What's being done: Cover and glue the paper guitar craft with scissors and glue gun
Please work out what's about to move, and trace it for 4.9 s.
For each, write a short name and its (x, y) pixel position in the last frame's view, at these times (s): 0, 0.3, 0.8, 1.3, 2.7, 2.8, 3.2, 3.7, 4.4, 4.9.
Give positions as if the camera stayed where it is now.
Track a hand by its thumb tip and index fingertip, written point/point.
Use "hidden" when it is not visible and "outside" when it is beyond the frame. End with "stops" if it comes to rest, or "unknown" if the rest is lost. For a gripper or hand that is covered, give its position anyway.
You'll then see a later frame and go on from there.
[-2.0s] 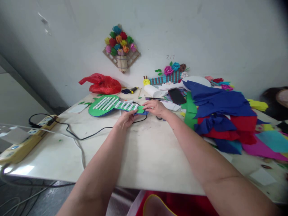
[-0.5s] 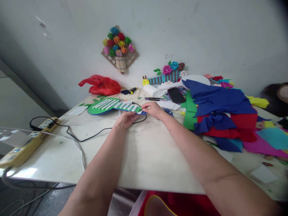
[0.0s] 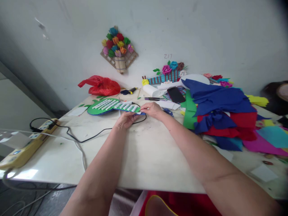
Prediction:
black-handled scissors: hidden hidden hidden hidden (159, 103) (160, 105) (155, 113) (151, 113) stops
right hand: (141, 111)/(139, 110) (141, 110)/(140, 110) (141, 110)/(140, 110) (141, 109)/(141, 110) (160, 110)/(159, 106) (159, 109)/(158, 106) (159, 119)/(157, 116) (151, 120)/(152, 117) stops

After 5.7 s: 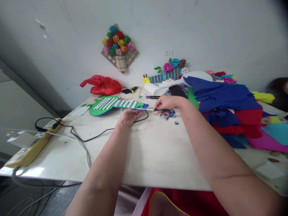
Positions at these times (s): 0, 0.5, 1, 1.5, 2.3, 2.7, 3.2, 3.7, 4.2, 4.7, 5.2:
black-handled scissors: (153, 109) (154, 109) (155, 109) (156, 109) (149, 112) (146, 113) (147, 112) (152, 110) (153, 109) (151, 110) (149, 111)
left hand: (135, 112)/(137, 104) (137, 111)/(138, 104) (136, 110)/(138, 104) (136, 110)/(138, 104) (132, 106)/(134, 101) (131, 106)/(133, 101) (132, 110)/(133, 101) (133, 110)/(134, 100) stops
right hand: (154, 116)/(154, 114) (154, 116)/(155, 113) (156, 115)/(155, 113) (155, 115)/(156, 113) (154, 114)/(152, 112) (151, 115)/(148, 112) (153, 115)/(151, 114) (156, 115)/(154, 111) (158, 113)/(156, 111) (156, 112)/(153, 111) (155, 111)/(152, 109)

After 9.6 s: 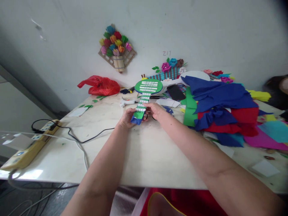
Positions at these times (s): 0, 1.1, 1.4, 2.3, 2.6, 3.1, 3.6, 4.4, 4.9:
green and blue paper guitar: (146, 96) (152, 93) (152, 93) (141, 91) (141, 91) (135, 87) (129, 88) (111, 93) (105, 93)
left hand: (136, 110)/(143, 109) (140, 114)/(143, 115) (140, 114)/(142, 115) (139, 116)/(143, 113) (138, 115)/(143, 111) (136, 115)/(139, 109) (126, 103)/(134, 103) (113, 101)/(121, 102) (110, 101)/(118, 102)
right hand: (142, 104)/(143, 104) (148, 102)/(149, 101) (148, 102)/(149, 101) (142, 101)/(142, 99) (141, 101)/(141, 99) (136, 99)/(137, 98) (130, 100)/(133, 102) (130, 109)/(129, 104) (127, 107)/(127, 103)

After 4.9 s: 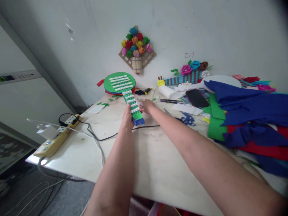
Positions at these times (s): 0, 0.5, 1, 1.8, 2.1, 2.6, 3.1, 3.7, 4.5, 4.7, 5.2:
green and blue paper guitar: (126, 94) (124, 95) (145, 98) (149, 102) (149, 103) (149, 103) (148, 102) stops
white hot glue gun: (140, 104) (152, 105) (169, 100) (165, 102) (165, 103) (165, 104) (164, 104) (163, 105) (161, 112) (161, 111) (157, 112)
left hand: (129, 102)/(136, 103) (127, 102)/(134, 104) (144, 104)/(148, 106) (143, 107)/(144, 106) (146, 117)/(149, 113) (147, 120)/(148, 115) (146, 119)/(146, 111) (146, 117)/(147, 115) (143, 117)/(144, 116) (145, 118)/(144, 118) (145, 121)/(145, 121)
right hand: (142, 109)/(142, 104) (155, 106)/(156, 105) (165, 106)/(166, 106) (161, 107)/(161, 108) (160, 109)/(160, 109) (160, 110)/(160, 110) unknown

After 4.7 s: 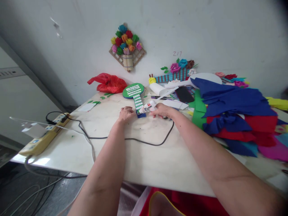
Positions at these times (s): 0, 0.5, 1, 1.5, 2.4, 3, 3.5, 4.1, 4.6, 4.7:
white hot glue gun: (149, 107) (146, 108) (146, 108) (146, 108) (146, 107) (147, 106) (148, 105) (152, 99) stops
right hand: (150, 115)/(151, 114) (148, 115)/(150, 113) (147, 115)/(148, 112) (146, 115)/(147, 112) (149, 116)/(149, 113) (149, 116)/(150, 113) (149, 115)/(150, 112) (155, 108)/(155, 107) stops

